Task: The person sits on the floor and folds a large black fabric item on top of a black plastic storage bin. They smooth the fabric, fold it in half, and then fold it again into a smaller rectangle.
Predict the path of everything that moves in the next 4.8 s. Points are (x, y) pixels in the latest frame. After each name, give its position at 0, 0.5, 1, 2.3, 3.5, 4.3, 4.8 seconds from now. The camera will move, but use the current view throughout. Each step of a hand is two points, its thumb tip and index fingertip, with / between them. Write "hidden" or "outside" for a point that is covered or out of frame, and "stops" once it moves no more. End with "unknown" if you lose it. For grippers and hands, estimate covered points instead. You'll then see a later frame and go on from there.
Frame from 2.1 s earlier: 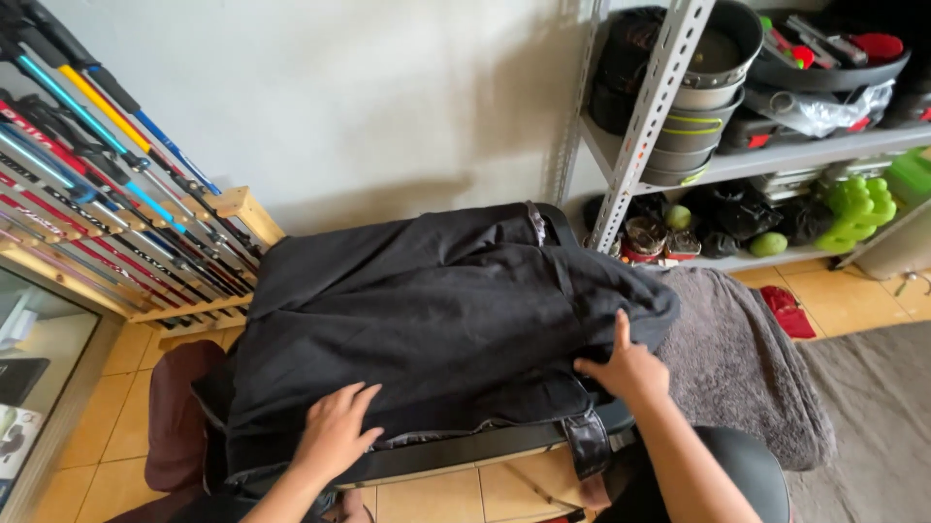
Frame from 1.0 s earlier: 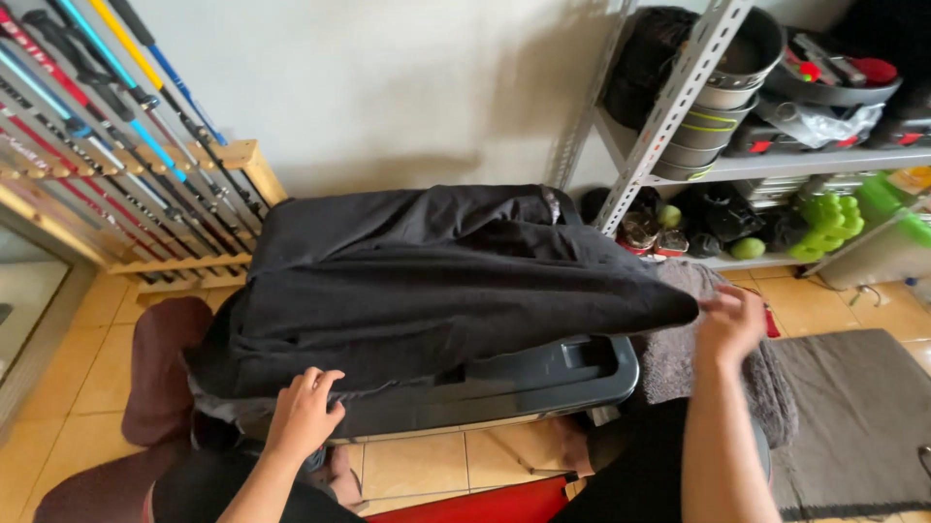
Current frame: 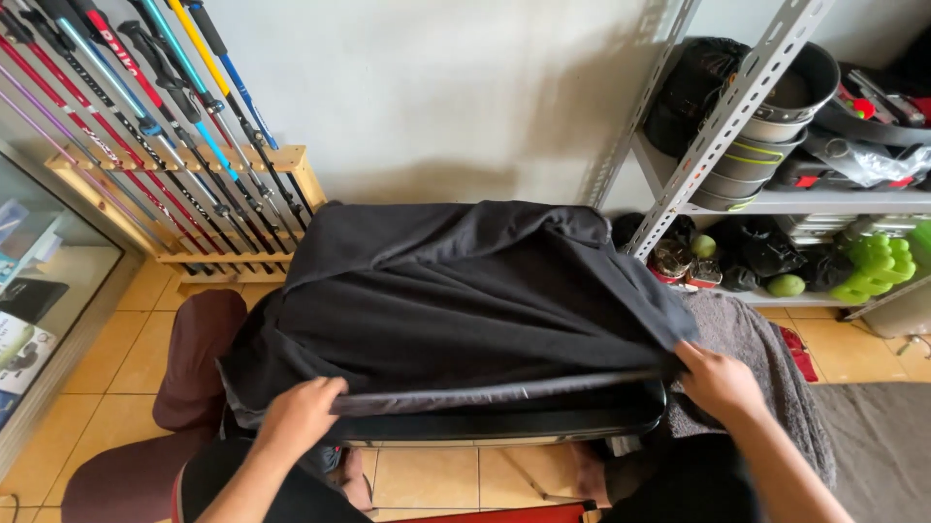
black fleece sleeping bag with grey shell: (451, 312) (461, 298) (487, 240) (466, 307) (449, 295) (436, 267) (455, 294)
left hand: (332, 417)/(343, 392) (284, 361)/(276, 333) (221, 309)/(258, 283) (320, 385)/(313, 378) (316, 381)/(324, 367) (201, 269)/(204, 279) (337, 387)/(355, 359)
right hand: (691, 378)/(685, 361) (694, 385)/(691, 359) (773, 288)/(753, 270) (510, 388)/(515, 345) (655, 321)/(657, 302) (558, 292)/(554, 279) (619, 315)/(610, 272)

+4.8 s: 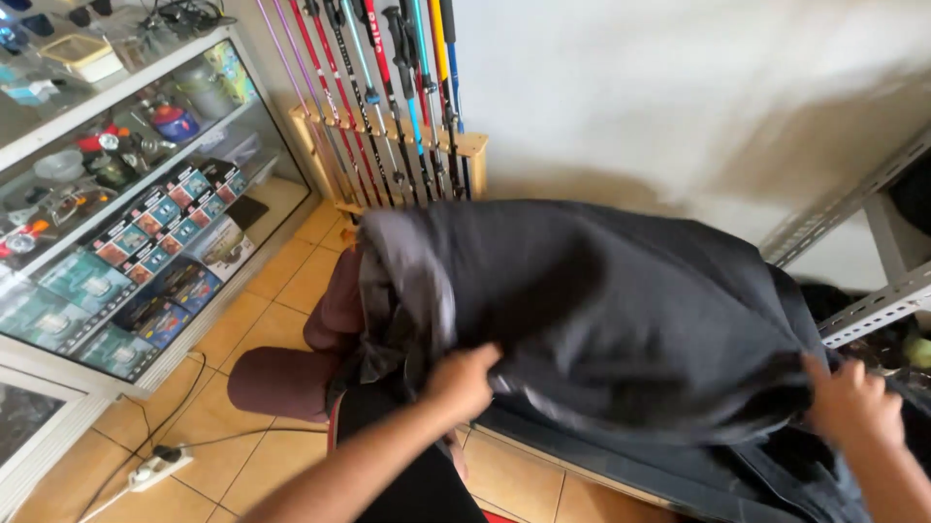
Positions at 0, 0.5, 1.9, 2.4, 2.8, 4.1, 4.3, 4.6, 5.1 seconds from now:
black fleece sleeping bag with grey shell: (611, 320) (649, 349) (627, 341) (638, 347) stops
left hand: (482, 373)/(501, 352) (653, 490)/(639, 442) (497, 342)/(483, 314) (546, 345)/(541, 339) (540, 327)/(537, 327) (494, 288)/(494, 289) (538, 296)/(542, 290) (572, 313)/(567, 301) (556, 294)/(559, 298)
right hand: (801, 403)/(802, 350) (641, 436)/(645, 417) (612, 389)/(629, 360) stops

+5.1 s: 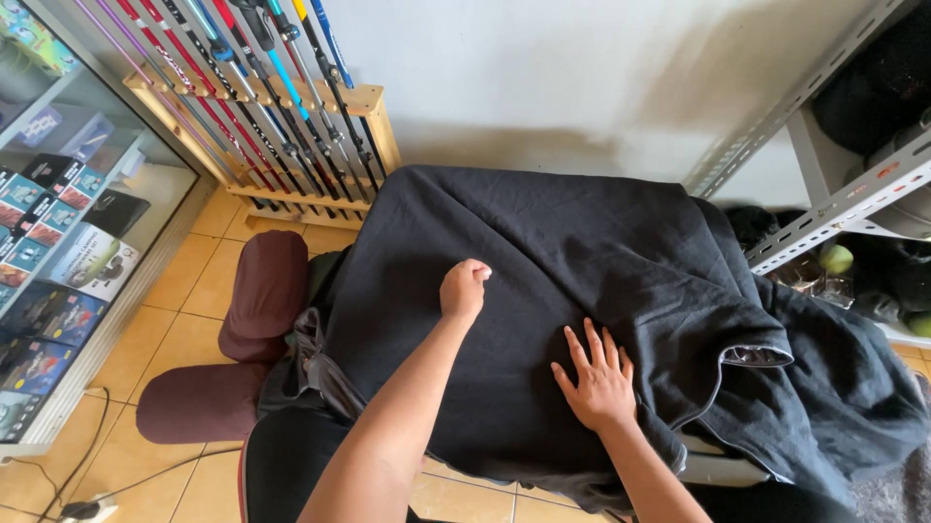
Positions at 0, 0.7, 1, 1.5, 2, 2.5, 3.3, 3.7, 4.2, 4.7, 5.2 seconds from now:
black fleece sleeping bag with grey shell: (575, 312) (575, 312) (568, 322) (557, 318) (564, 314) (549, 325) (552, 328) (552, 326) (550, 322) (556, 324) (558, 320)
left hand: (483, 269)/(487, 272) (393, 397)/(422, 396) (326, 372)/(343, 365) (387, 382)/(383, 372) (446, 377)/(441, 373) (415, 366)/(420, 358) (411, 363)/(413, 379) (408, 353)/(410, 350) (407, 353)/(393, 354) (413, 353)/(397, 339) (390, 340)/(397, 347)
right hand: (554, 367)/(568, 327) (553, 376)/(565, 336) (456, 425)/(466, 397) (483, 364)/(486, 354) (600, 373)/(600, 353) (454, 366)/(455, 352) (440, 365)/(457, 363) (404, 376)/(424, 352) (417, 327)/(425, 342) (404, 338)/(414, 345) (457, 331)/(457, 345)

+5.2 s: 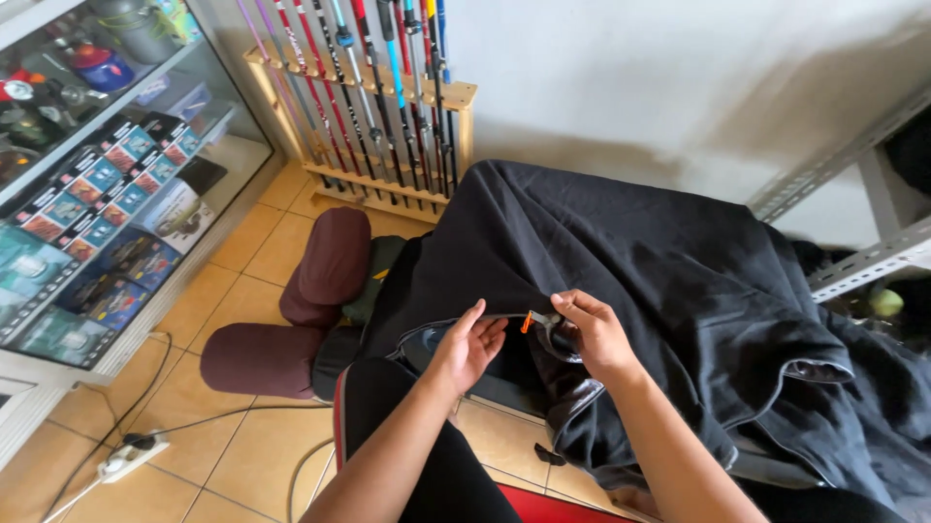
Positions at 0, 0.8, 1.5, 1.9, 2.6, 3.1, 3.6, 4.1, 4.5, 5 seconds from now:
black fleece sleeping bag with grey shell: (626, 312) (634, 317) (637, 302) (630, 307) (616, 287) (629, 317) (648, 320) (622, 323) (632, 321) (617, 305)
left hand: (487, 302)/(489, 311) (502, 332)/(504, 324) (490, 341)/(495, 340) (472, 323)/(477, 323) (301, 220)/(308, 220) (405, 327)/(399, 304) (473, 302)/(485, 285) (443, 333)/(425, 286) (443, 342)/(438, 336) (438, 304)/(436, 264)
right hand: (555, 299)/(553, 311) (581, 313)/(576, 322) (739, 342)/(742, 354) (620, 316)/(603, 283) (674, 268)/(660, 252) (601, 355)/(589, 333) (716, 378)/(719, 331) (769, 391)/(801, 364) (781, 398)/(785, 379) (721, 379)/(744, 355)

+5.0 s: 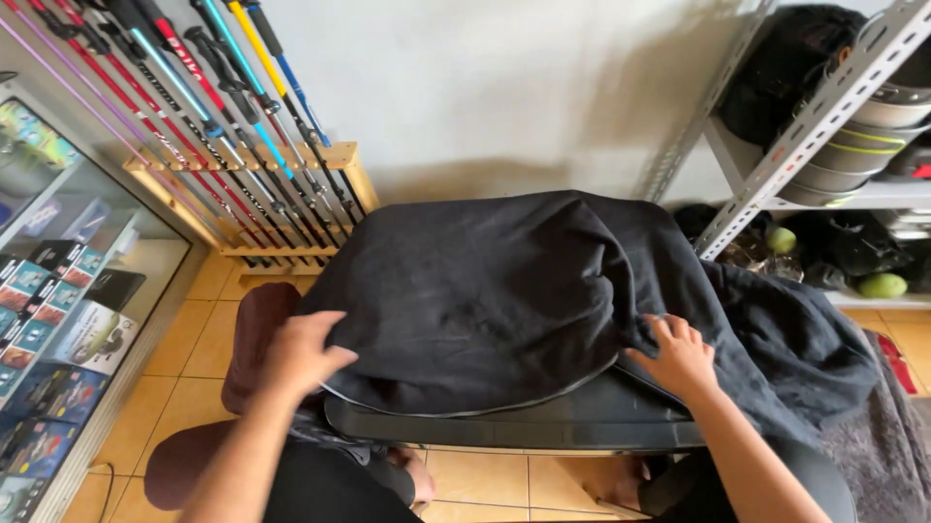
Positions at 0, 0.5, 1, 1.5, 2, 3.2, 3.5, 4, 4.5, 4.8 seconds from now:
black fleece sleeping bag with grey shell: (516, 312) (520, 306) (517, 344) (532, 336) (521, 342) (524, 342) (527, 343) (530, 348) (518, 353) (514, 352)
left hand: (346, 358)/(338, 320) (298, 352)/(318, 337) (282, 386)/(294, 382) (430, 306)/(423, 300) (429, 335)/(415, 347) (384, 369)/(383, 357) (383, 385)/(384, 381) (397, 411)/(406, 349) (351, 373)/(370, 359) (308, 403)/(333, 421)
right hand: (629, 355)/(645, 326) (721, 352)/(709, 333) (678, 444)/(711, 445) (662, 454)/(700, 470) (620, 330)/(618, 295) (644, 440)/(638, 427) (621, 382)/(625, 319) (644, 362)/(655, 362) (663, 432)/(675, 409) (665, 427)/(701, 418)

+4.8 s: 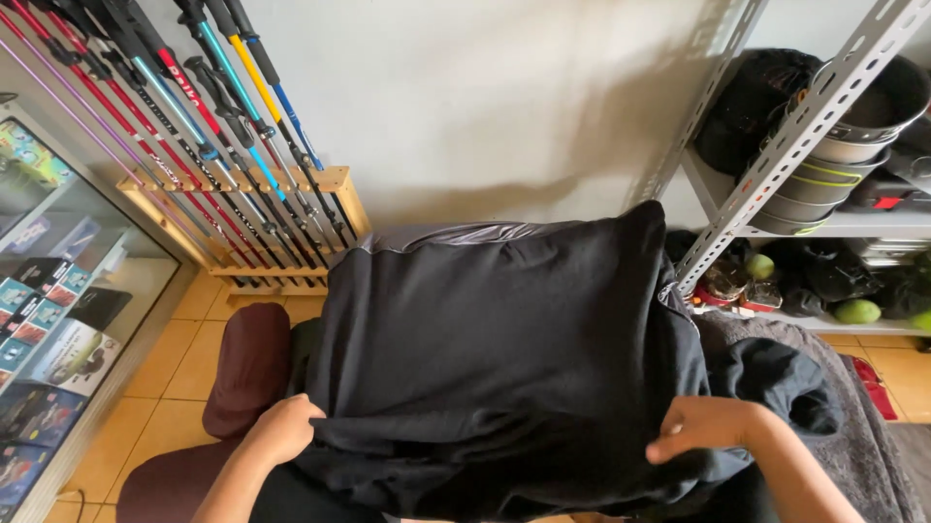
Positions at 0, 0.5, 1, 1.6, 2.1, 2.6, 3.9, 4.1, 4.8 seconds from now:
black fleece sleeping bag with grey shell: (502, 370) (513, 373) (526, 372) (525, 342) (517, 336) (512, 344) (521, 353) (526, 346) (480, 319)
left hand: (295, 421)/(320, 439) (301, 406)/(314, 387) (321, 454)/(330, 426) (494, 303)/(483, 275) (481, 331)/(462, 296) (474, 332)/(452, 301) (343, 329)/(321, 324) (380, 302)/(374, 273) (296, 248)/(293, 242)
right hand: (649, 445)/(683, 437) (698, 383)/(700, 366) (710, 369)/(749, 386) (590, 323)/(606, 292) (490, 323)/(486, 293) (591, 282)/(602, 262) (708, 331)/(723, 345) (675, 296)/(699, 284) (590, 202)/(586, 192)

